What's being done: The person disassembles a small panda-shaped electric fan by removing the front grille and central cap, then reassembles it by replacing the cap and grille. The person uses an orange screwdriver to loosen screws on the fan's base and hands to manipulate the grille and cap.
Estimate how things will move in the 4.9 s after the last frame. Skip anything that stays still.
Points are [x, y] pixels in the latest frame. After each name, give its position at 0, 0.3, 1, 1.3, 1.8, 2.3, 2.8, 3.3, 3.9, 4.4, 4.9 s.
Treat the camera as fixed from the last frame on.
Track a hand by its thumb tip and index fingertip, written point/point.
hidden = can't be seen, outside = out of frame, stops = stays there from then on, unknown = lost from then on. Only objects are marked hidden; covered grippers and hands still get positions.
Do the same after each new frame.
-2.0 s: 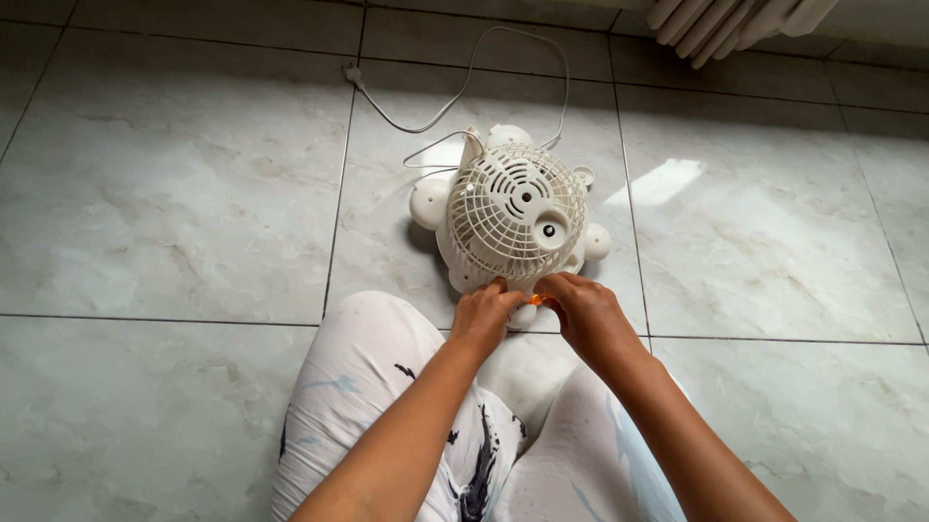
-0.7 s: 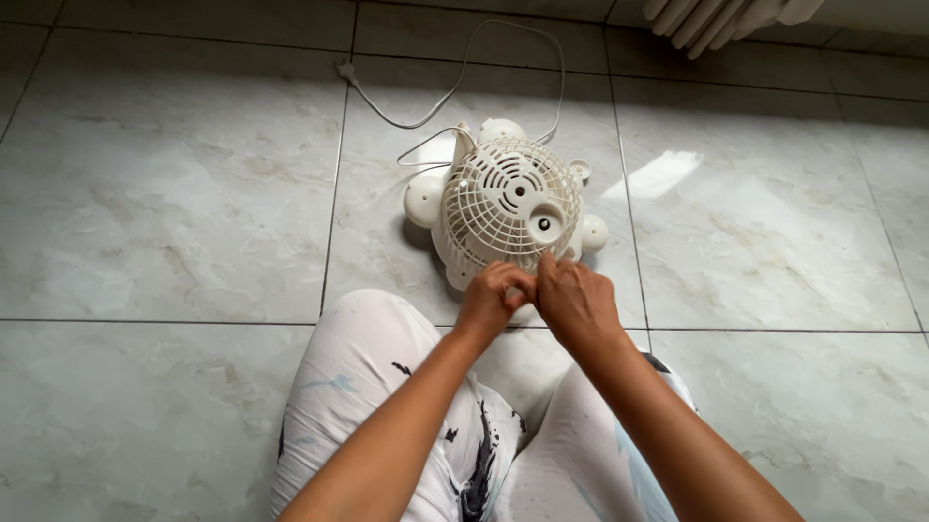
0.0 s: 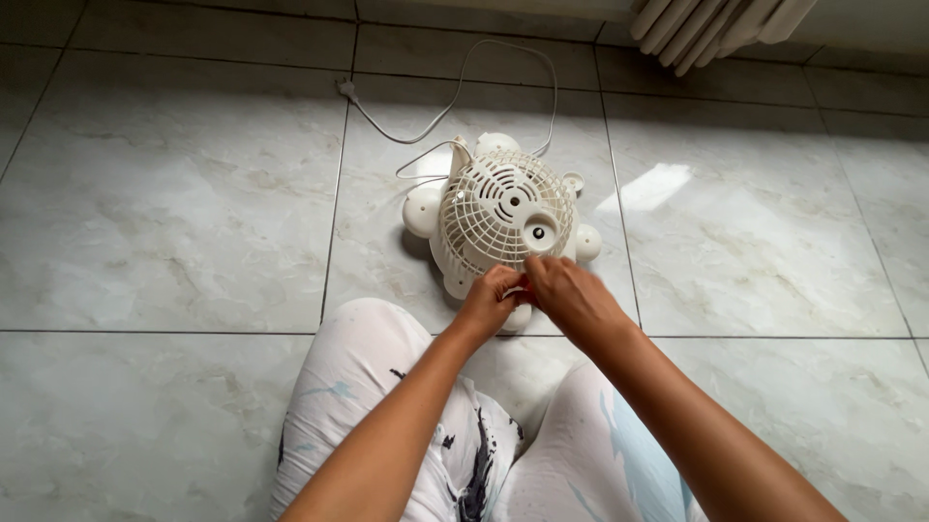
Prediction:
panda-shaped electric fan: [504, 225] [504, 225] [504, 225] [504, 225] [504, 225] [504, 225] [504, 225] [504, 225] [509, 218] [523, 213] [511, 186]
orange screwdriver: [525, 291] hidden hidden hidden hidden hidden hidden hidden [574, 252] [655, 284] [653, 296]
left hand: [531, 296]/[535, 282] [531, 306]/[533, 280] [526, 305]/[529, 293] [528, 306]/[517, 295] [528, 306]/[531, 289] [527, 312]/[528, 298] [513, 292]/[523, 276] [520, 300]/[520, 290] [516, 292]/[507, 272] [507, 296]/[513, 296] [496, 243]/[505, 265]
right hand: [536, 287]/[541, 279] [541, 295]/[558, 293] [550, 306]/[544, 295] [521, 300]/[541, 298] [549, 306]/[543, 294] [535, 304]/[539, 307] [524, 296]/[543, 294] [526, 298]/[532, 294] [621, 257]/[595, 237] [668, 308]/[668, 306] [589, 276]/[637, 215]

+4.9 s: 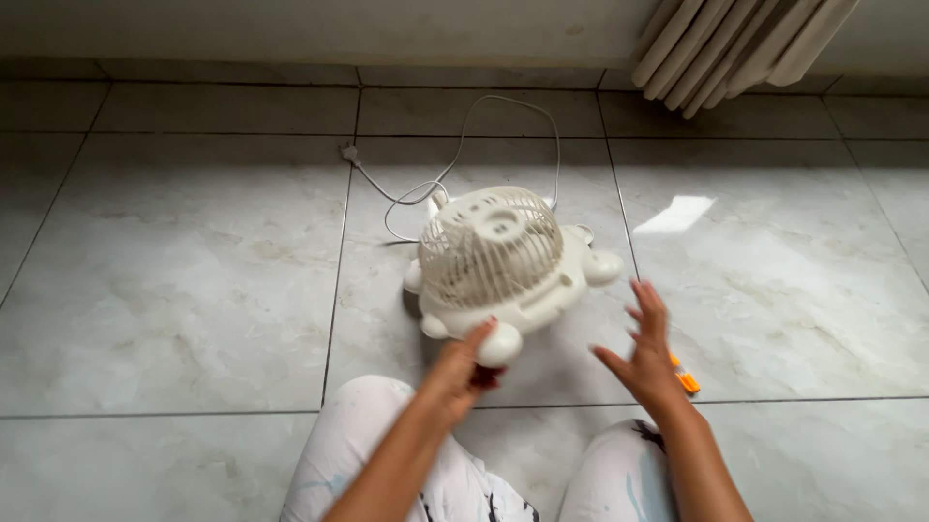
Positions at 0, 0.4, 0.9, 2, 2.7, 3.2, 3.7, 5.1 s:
panda-shaped electric fan: [496, 265] [447, 284] [455, 267] [483, 312] [484, 312] [489, 295] [499, 304] [501, 309]
small round white fan cap: [584, 235] [584, 235] [584, 235] [584, 235] [582, 259] hidden hidden [547, 309]
left hand: [488, 321]/[502, 342] [371, 324]/[402, 366] [380, 257]/[375, 245] [352, 278]/[397, 267] [377, 273]/[397, 268] [422, 299]/[407, 266] [451, 321]/[421, 274] [473, 352]/[425, 310]
right hand: [594, 350]/[638, 283] [523, 296]/[539, 256] [512, 213]/[534, 192] [553, 284]/[552, 285] [578, 256]/[575, 246] [583, 255]/[562, 255] [630, 284]/[637, 271] [533, 326]/[553, 296]

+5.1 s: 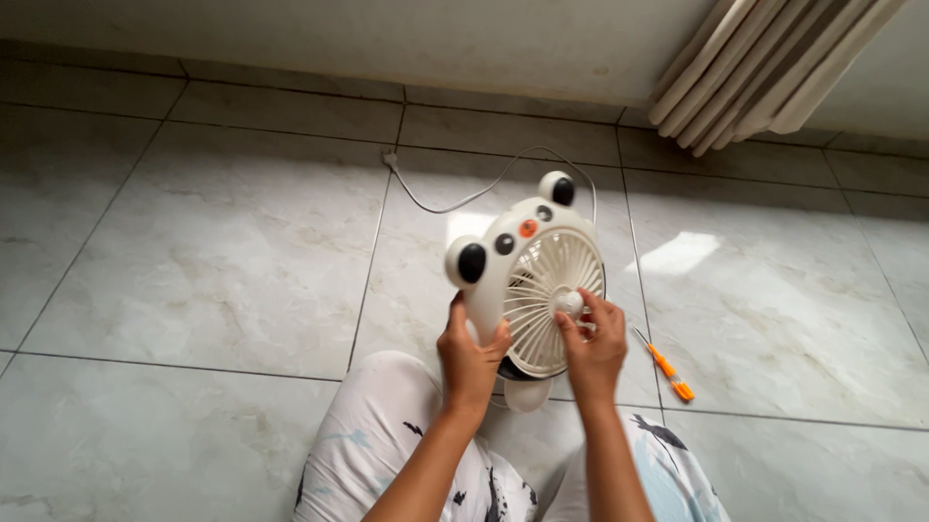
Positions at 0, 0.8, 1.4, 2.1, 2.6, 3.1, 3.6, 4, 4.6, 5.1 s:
panda-shaped electric fan: [534, 290] [563, 299] [559, 296] [531, 296] [527, 290] [542, 301] [551, 307] stops
small round white fan cap: [570, 302] [592, 322] [590, 314] [555, 309] [551, 302] [560, 315] [572, 317] stops
left hand: [507, 325]/[469, 286] [553, 313]/[523, 262] [549, 309]/[520, 263] [497, 310]/[469, 268] [496, 301]/[463, 264] [507, 307]/[480, 263] [519, 310]/[491, 258] stops
right hand: [558, 313]/[577, 288] [583, 341]/[604, 323] [584, 332]/[597, 322] [546, 319]/[565, 309] [545, 320]/[563, 287] [562, 332]/[561, 307] [566, 314]/[587, 328] [557, 344]/[585, 312] [577, 302]/[579, 343] [576, 296]/[580, 331]

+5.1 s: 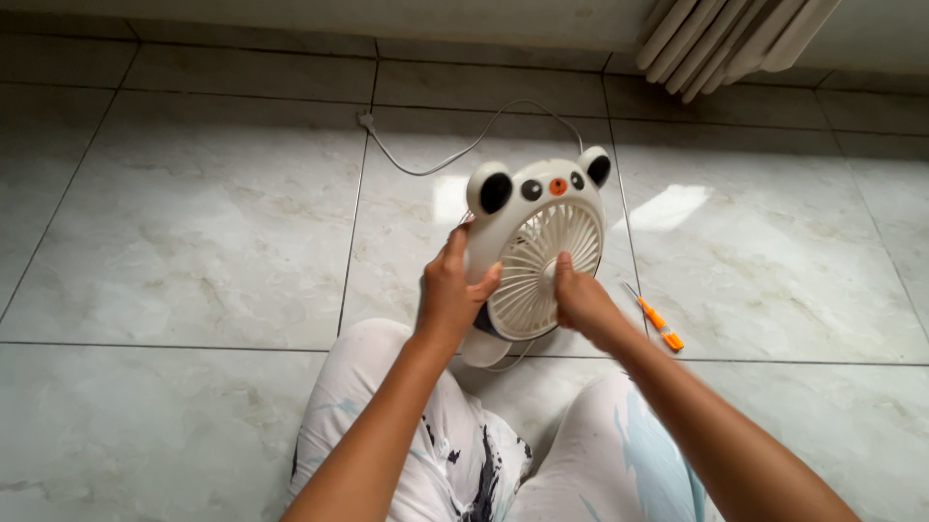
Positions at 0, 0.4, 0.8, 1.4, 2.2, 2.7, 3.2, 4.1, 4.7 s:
panda-shaped electric fan: [537, 260] [532, 256] [529, 256] [531, 257] [532, 260] [532, 261] [536, 265] [517, 252] [509, 252]
small round white fan cap: [556, 268] [551, 269] [550, 268] [549, 268] [552, 272] [550, 273] [552, 276] [520, 249] [510, 241]
left hand: [500, 262]/[471, 215] [493, 262]/[467, 221] [491, 262]/[465, 224] [492, 263]/[465, 218] [491, 263]/[465, 223] [492, 262]/[467, 222] [494, 267]/[467, 219] [458, 218]/[441, 196] [514, 283]/[500, 219]
right hand: [559, 253]/[564, 289] [548, 290]/[566, 264] [552, 296]/[573, 268] [540, 269]/[560, 302] [558, 260]/[561, 299] [542, 291]/[570, 289] [543, 273]/[545, 311] [578, 227]/[601, 229] [512, 256]/[506, 229]

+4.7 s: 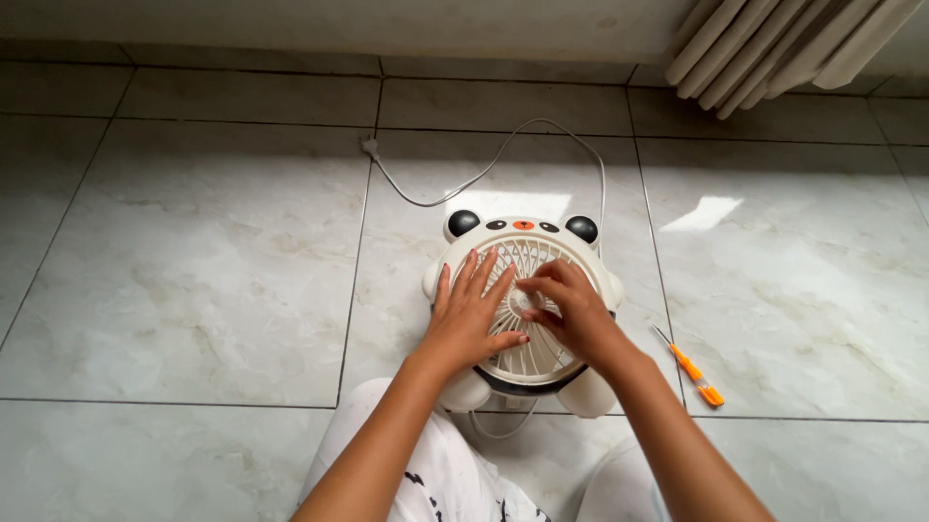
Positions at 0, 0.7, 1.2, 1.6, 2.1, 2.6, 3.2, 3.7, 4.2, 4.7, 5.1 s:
panda-shaped electric fan: [523, 309] [527, 323] [560, 368] [550, 350] [553, 353] [550, 359] [554, 346] stops
small round white fan cap: [524, 299] [530, 313] [554, 362] [543, 348] [544, 346] [537, 351] [548, 334] [549, 335] [547, 342] stops
left hand: [529, 344]/[512, 268] [485, 302]/[455, 261] [467, 310]/[459, 341] [457, 310]/[455, 345] [461, 308]/[458, 344] [472, 306]/[459, 342] stops
right hand: [526, 315]/[519, 285] [553, 293]/[576, 310] [579, 369]/[580, 351] [526, 356]/[547, 341] [545, 361]/[537, 343] [559, 358]/[529, 372] [568, 325]/[581, 321] [597, 327]/[599, 315] [524, 347]/[562, 329] [537, 350]/[534, 336] [556, 358]/[525, 354]

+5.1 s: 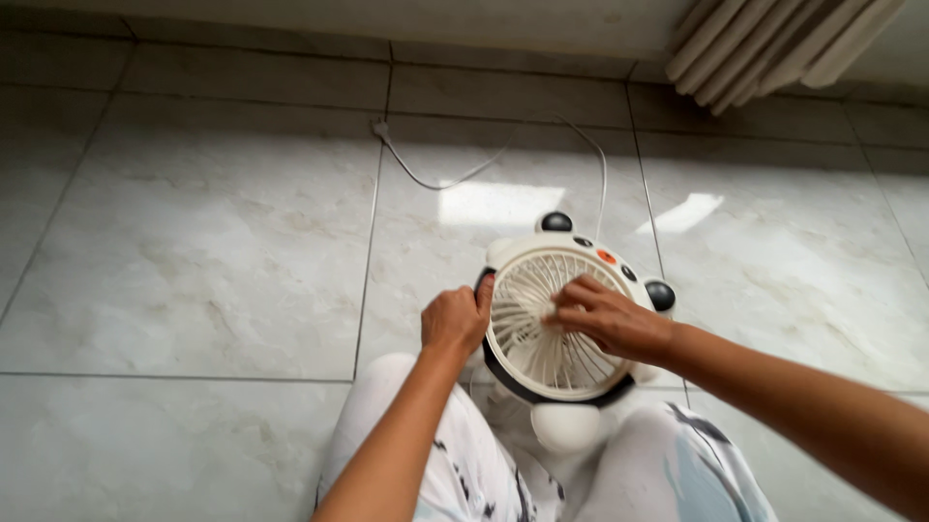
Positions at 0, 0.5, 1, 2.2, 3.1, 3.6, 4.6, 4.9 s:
left hand: [492, 279]/[474, 314] [485, 278]/[473, 311] [490, 277]/[474, 310] [490, 276]/[475, 312] [496, 277]/[480, 313] [496, 278]/[480, 313] [515, 266]/[501, 252] [510, 271]/[489, 264]
right hand: [570, 329]/[542, 326] [571, 298]/[592, 275] [541, 304]/[573, 299] [636, 279]/[602, 255] [644, 286]/[600, 256] [583, 317]/[551, 306] [548, 318]/[558, 302] [549, 298]/[559, 309]

